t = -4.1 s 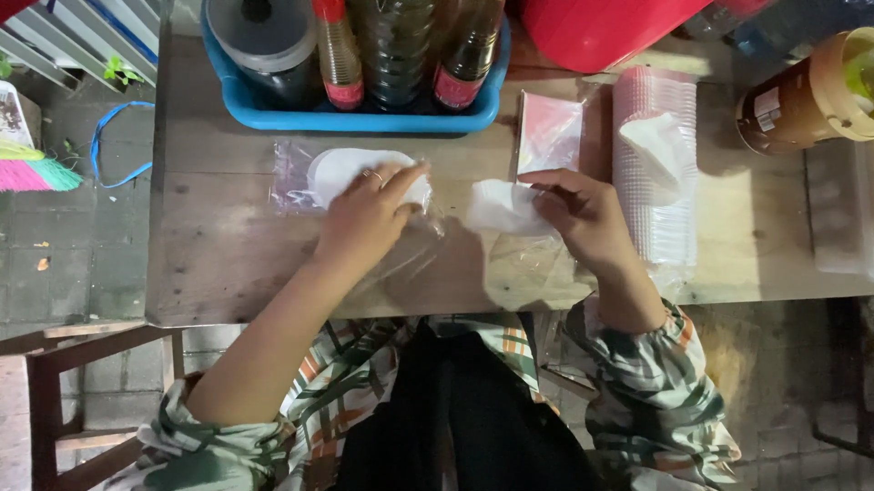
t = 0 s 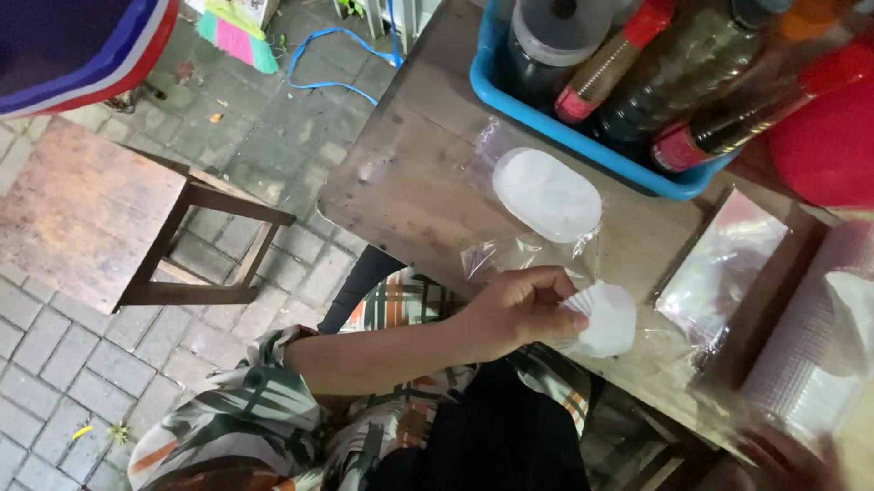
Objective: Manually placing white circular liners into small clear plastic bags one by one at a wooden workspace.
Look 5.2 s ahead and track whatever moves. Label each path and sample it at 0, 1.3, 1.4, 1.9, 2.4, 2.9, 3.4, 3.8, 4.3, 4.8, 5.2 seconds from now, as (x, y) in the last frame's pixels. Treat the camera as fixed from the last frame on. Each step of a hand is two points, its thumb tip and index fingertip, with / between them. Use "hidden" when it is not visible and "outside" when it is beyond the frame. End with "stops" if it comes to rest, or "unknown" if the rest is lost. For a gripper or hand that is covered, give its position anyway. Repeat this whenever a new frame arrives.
white oval paper liner: (598, 321) (594, 369) (572, 391) (596, 352) (644, 357) (659, 366) (676, 362) (682, 374) (662, 360) (647, 356) (604, 326)
small clear plastic bag: (526, 262) (526, 262) (526, 262) (526, 262) (526, 262) (526, 262) (526, 262) (526, 262) (526, 262) (507, 209) (510, 210)
left hand: (584, 323)/(575, 311) (553, 360)/(552, 357) (560, 370)/(557, 374) (555, 334)/(547, 331) (557, 268)/(588, 217) (548, 231)/(606, 223) (560, 283)/(590, 258) (543, 295)/(574, 262) (525, 269)/(556, 253) (549, 250)/(559, 226) (542, 250)/(541, 242)

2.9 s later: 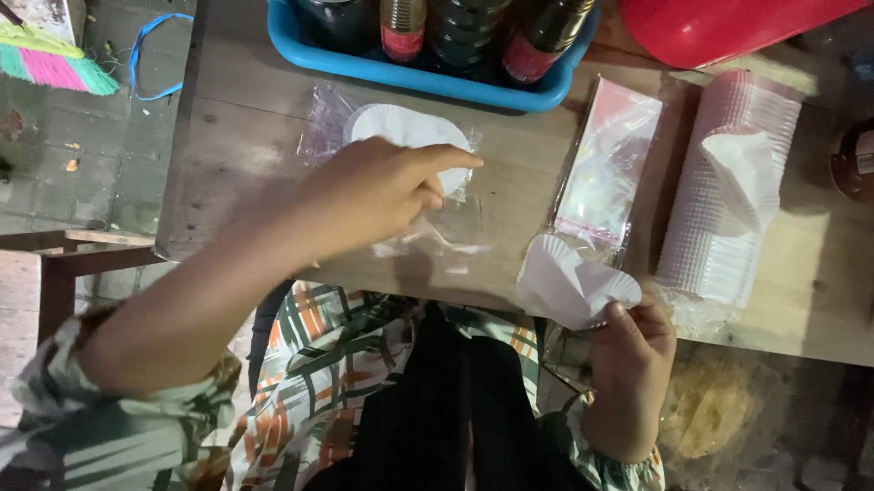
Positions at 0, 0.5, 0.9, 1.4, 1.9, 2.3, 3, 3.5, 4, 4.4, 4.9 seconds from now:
white oval paper liner: (576, 284) (591, 272) (598, 283) (576, 277) (562, 278) (512, 266) (474, 236) (493, 212) (485, 212) (488, 213) (478, 210)
small clear plastic bag: (430, 239) (430, 239) (430, 239) (430, 239) (370, 181) (371, 182) (377, 185) (377, 177) stops
left hand: (412, 193)/(471, 163) (461, 235)/(477, 201) (453, 250)/(468, 208) (419, 234)/(442, 207) (438, 205)/(437, 177) (428, 209)/(424, 202) (418, 215)/(430, 215) (425, 213)/(436, 208) (435, 206)/(438, 199) stops
right hand: (615, 308)/(624, 293) (622, 290)/(626, 282) (631, 307)/(639, 297) (612, 304)/(618, 293) (600, 300)/(607, 287) (544, 275)/(550, 258) (508, 248)/(504, 238) (513, 231)/(530, 193) (497, 241)/(525, 200) (470, 242)/(489, 201) (467, 246)/(455, 206)

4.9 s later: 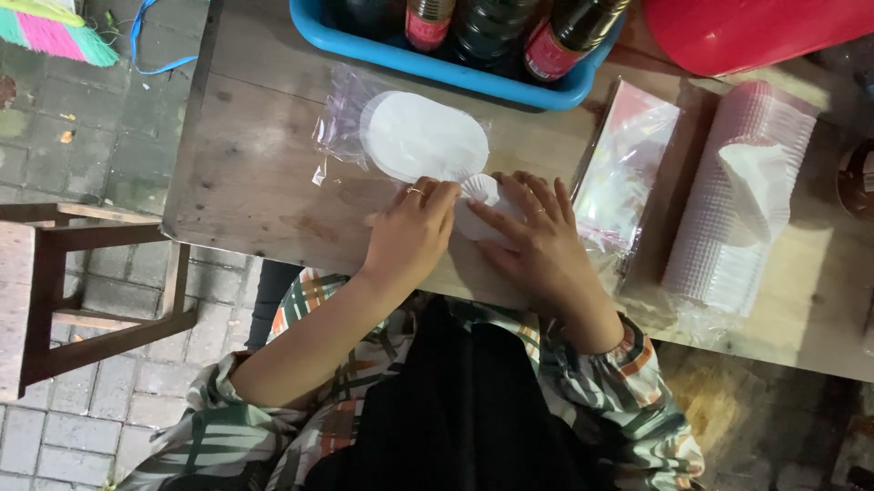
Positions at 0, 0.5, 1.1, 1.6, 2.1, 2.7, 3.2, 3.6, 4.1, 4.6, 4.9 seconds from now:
white oval paper liner: (492, 207) (485, 205) (496, 222) (492, 231) (492, 226) (486, 216) (493, 211) (480, 199) (475, 197) (480, 184) (503, 185)
small clear plastic bag: (391, 169) (392, 166) (394, 168) (394, 168) (395, 169) (394, 167) (391, 167) (390, 167) (390, 166) (389, 164) (428, 164)
left hand: (446, 201)/(455, 196) (446, 200)/(456, 197) (450, 201)/(461, 199) (451, 203)/(459, 202) (452, 203)/(459, 203) (453, 204)/(461, 206) (453, 197)/(461, 196) (451, 194)/(461, 195) (455, 193)/(465, 190) (456, 182)/(470, 184) (456, 178)/(467, 157)
right hand: (478, 243)/(469, 202) (479, 216)/(488, 180) (482, 226)/(503, 201) (473, 221)/(497, 217) (474, 218)/(492, 217) (470, 207)/(483, 202) (507, 202)/(518, 165) (495, 188)/(502, 151) (497, 189)/(524, 144) (504, 192)/(528, 143) (534, 188)/(561, 134)

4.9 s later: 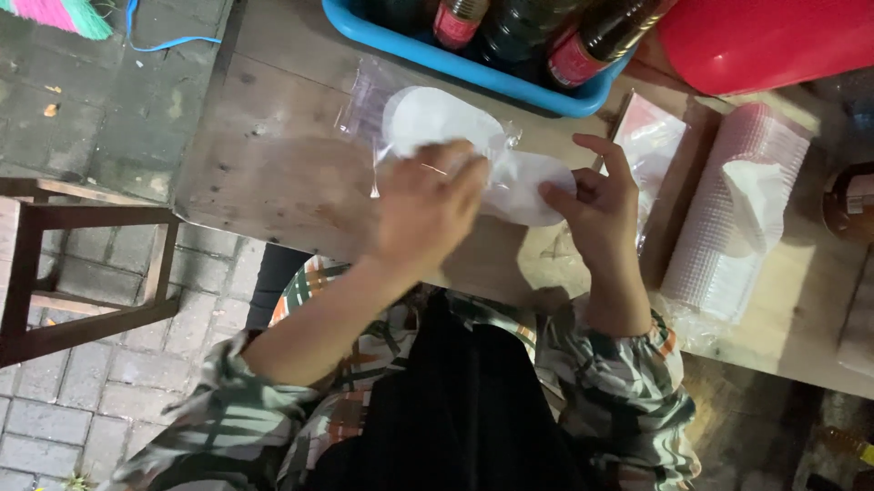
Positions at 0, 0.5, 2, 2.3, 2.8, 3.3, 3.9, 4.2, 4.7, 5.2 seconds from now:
white oval paper liner: (516, 187) (525, 186) (520, 196) (526, 199) (533, 200) (524, 199) (567, 169) (566, 158) (549, 163) (534, 172)
small clear plastic bag: (448, 161) (477, 181) (479, 201) (482, 203) (486, 205) (491, 206) (533, 173) (537, 157) (523, 160) (514, 166)
left hand: (473, 177)/(487, 156) (486, 174)/(495, 169) (507, 169)/(517, 167) (505, 169)/(515, 165) (517, 168)/(524, 168) (532, 168)/(534, 168) (483, 127)/(455, 47) (477, 140)/(475, 110) (489, 146)/(482, 120) (493, 161)/(481, 131)
right hand: (547, 190)/(576, 140) (562, 185)/(600, 121) (563, 201)/(588, 117) (575, 201)/(598, 113) (589, 190)/(607, 109) (572, 191)/(584, 114) (618, 172)/(660, 103) (612, 175)/(638, 148) (597, 181)/(629, 160) (584, 185)/(623, 159)

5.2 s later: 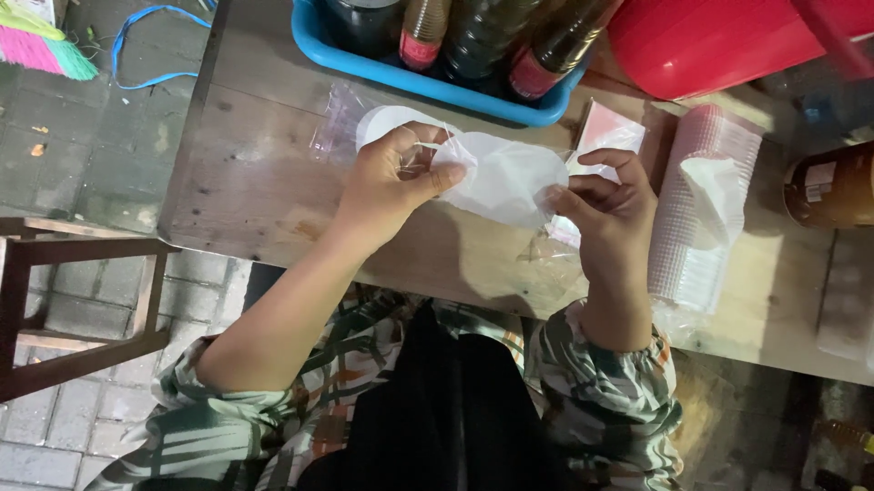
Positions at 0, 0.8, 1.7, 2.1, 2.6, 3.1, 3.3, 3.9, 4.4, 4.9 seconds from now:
white oval paper liner: (500, 179) (501, 179) (503, 187) (491, 194) (480, 196) (480, 249) (480, 247) (490, 235) (471, 256) (452, 203)
small clear plastic bag: (481, 175) (484, 179) (488, 187) (478, 193) (475, 196) (477, 249) (480, 247) (487, 235) (477, 254) (458, 185)
left hand: (459, 170)/(448, 143) (436, 139)/(449, 141) (452, 175)/(455, 153) (447, 180)/(450, 162) (448, 192)/(456, 163) (440, 226)/(451, 207) (429, 229)/(440, 202) (408, 228)/(410, 172) (417, 242)/(419, 201) (416, 231)/(413, 222)
right hand: (548, 189)/(582, 163) (572, 187)/(601, 150) (555, 201)/(615, 148) (551, 212)/(626, 131) (540, 217)/(614, 127) (538, 268)/(588, 197) (542, 267)/(597, 192) (559, 249)/(621, 177) (551, 258)/(607, 182) (569, 233)/(593, 167)

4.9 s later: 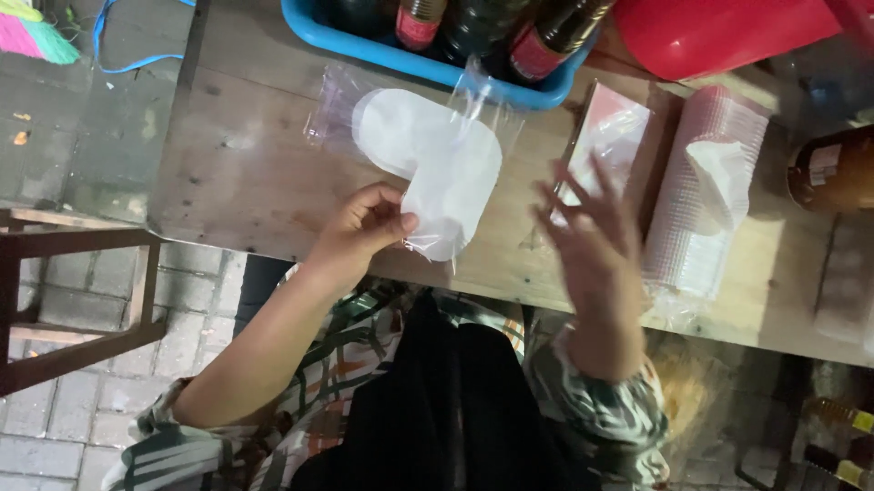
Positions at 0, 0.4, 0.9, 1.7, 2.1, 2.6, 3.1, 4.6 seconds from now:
white oval paper liner: (452, 190) (480, 241) (488, 262) (502, 267) (446, 175) (412, 132) (415, 142) (369, 27)
small clear plastic bag: (459, 170) (483, 234) (490, 252) (501, 260) (438, 170) (406, 131) (407, 139) (363, 34)
left hand: (416, 218)/(412, 209) (440, 229)/(444, 209) (459, 193)/(466, 179) (475, 271)/(482, 188) (427, 192)/(395, 146) (406, 187)/(335, 133) (445, 168)/(428, 108) outside
right hand: (574, 219)/(600, 150) (534, 200)/(542, 178) (543, 216)/(545, 182) (531, 225)/(533, 202) (522, 215)/(565, 148) (465, 170)/(505, 113) (472, 165)/(509, 112) (587, 205)/(591, 176)

